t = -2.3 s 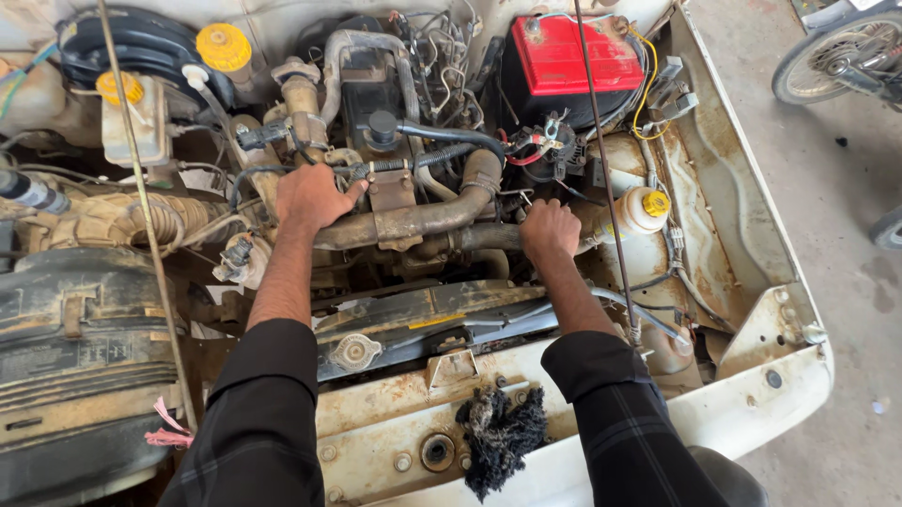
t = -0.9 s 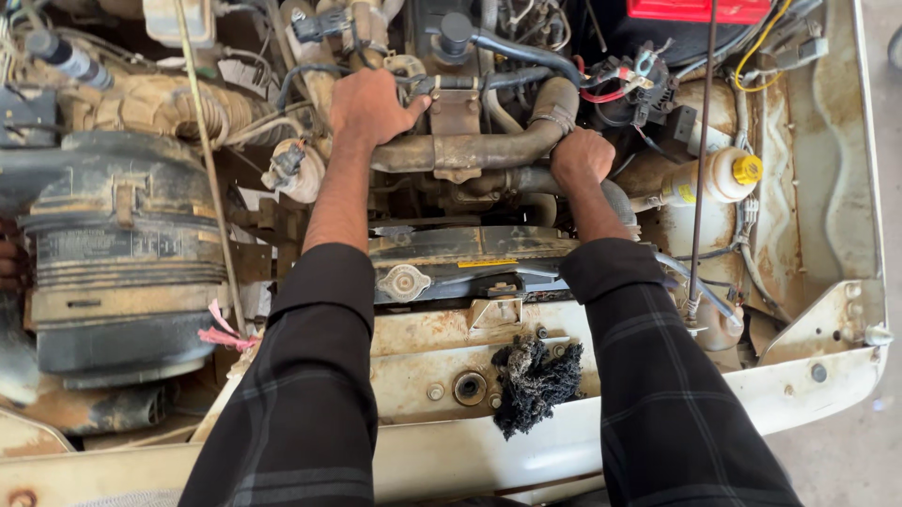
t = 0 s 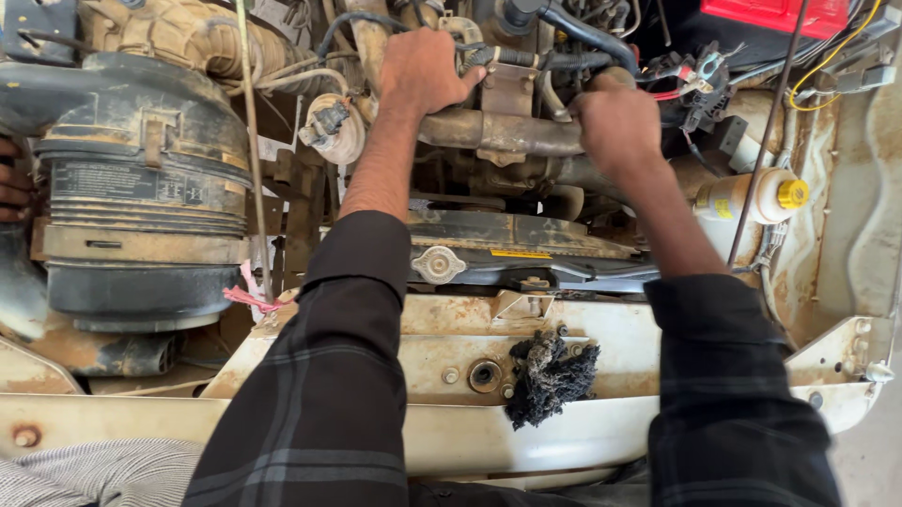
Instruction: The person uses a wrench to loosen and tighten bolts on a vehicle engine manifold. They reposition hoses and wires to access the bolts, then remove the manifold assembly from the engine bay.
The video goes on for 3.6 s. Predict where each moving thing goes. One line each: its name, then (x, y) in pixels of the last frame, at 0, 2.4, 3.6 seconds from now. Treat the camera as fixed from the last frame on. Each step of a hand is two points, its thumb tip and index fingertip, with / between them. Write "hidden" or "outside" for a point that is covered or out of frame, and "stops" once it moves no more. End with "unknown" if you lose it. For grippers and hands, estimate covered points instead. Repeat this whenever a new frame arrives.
silver wrench: hidden (500, 354) (544, 320)
black frayed rag: (550, 377) (550, 377) (610, 375)
left hand: (480, 75)/(436, 73) (476, 70)/(449, 39) (499, 153)/(438, 108)
right hand: (569, 112)/(568, 106) (518, 370)/(513, 349) (541, 323)/(559, 332)

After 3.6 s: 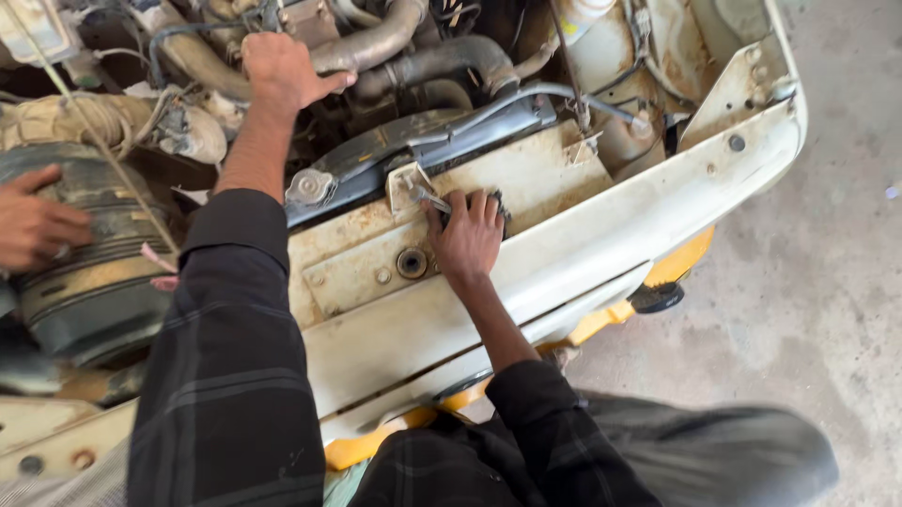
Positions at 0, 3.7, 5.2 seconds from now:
silver wrench: (435, 201) (504, 234) (504, 234)
black frayed rag: (493, 214) outside hidden
left hand: (350, 85)/(284, 72) (334, 56)/(310, 65) (333, 50)/(313, 63)
right hand: (427, 201)/(452, 205) outside unknown

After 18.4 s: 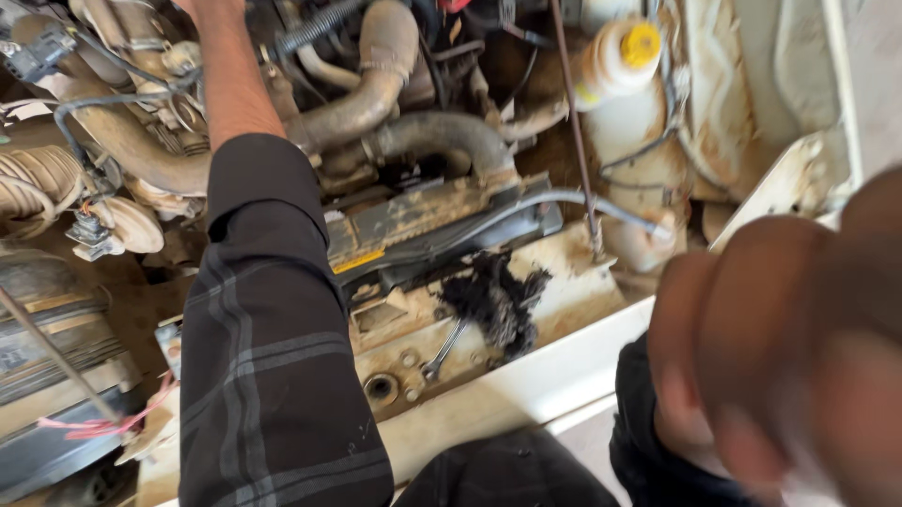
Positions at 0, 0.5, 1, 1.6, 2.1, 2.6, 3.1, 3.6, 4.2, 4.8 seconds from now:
right hand: (869, 407)/(881, 247) (819, 456)/(888, 359) outside/(851, 417) (666, 500)/(742, 345) (632, 323)/(691, 126) outside outside outside outside outside

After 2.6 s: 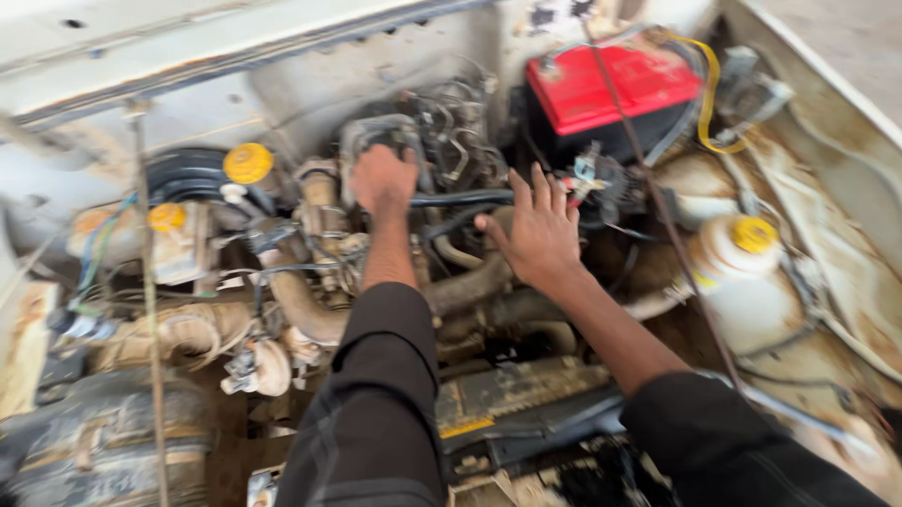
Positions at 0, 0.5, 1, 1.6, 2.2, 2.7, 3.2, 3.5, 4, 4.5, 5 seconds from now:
left hand: (412, 149)/(389, 163) (410, 143)/(389, 159) (414, 156)/(394, 181) (410, 158)/(397, 183) (409, 158)/(396, 182) (414, 162)/(400, 184) (412, 161)/(397, 184) (408, 161)/(396, 185) (406, 162)/(395, 186) (448, 190)/(407, 193) (480, 252)/(424, 218)
right hand: (479, 218)/(514, 168) (429, 180)/(448, 154) (429, 179)/(446, 154) (431, 175)/(448, 154) (429, 176)/(448, 155) (431, 178)/(450, 160) (430, 179)/(452, 162) (429, 178)/(455, 176) (428, 182)/(460, 194) (463, 244)/(474, 190) (484, 273)/(500, 257)

